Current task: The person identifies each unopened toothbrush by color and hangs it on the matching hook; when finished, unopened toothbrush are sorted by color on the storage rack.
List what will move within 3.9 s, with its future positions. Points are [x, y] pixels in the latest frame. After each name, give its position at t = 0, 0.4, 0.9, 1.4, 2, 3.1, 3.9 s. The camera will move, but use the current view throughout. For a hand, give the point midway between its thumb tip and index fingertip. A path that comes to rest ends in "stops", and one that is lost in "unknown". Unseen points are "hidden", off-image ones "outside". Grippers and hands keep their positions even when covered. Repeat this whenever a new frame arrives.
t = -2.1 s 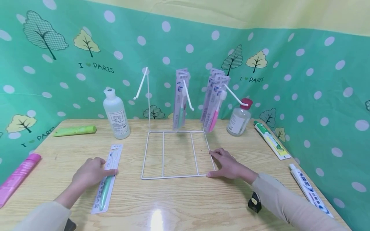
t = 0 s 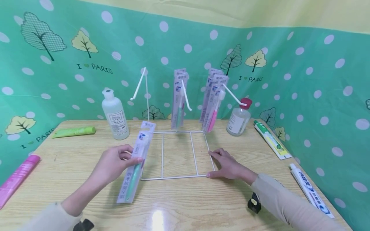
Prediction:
packaged green toothbrush: [137, 162] [161, 163] [180, 152] [186, 139] [184, 124] [180, 107] hidden
left hand: [136, 160] [158, 163] [177, 158] [182, 144] [182, 124] [176, 109] unknown

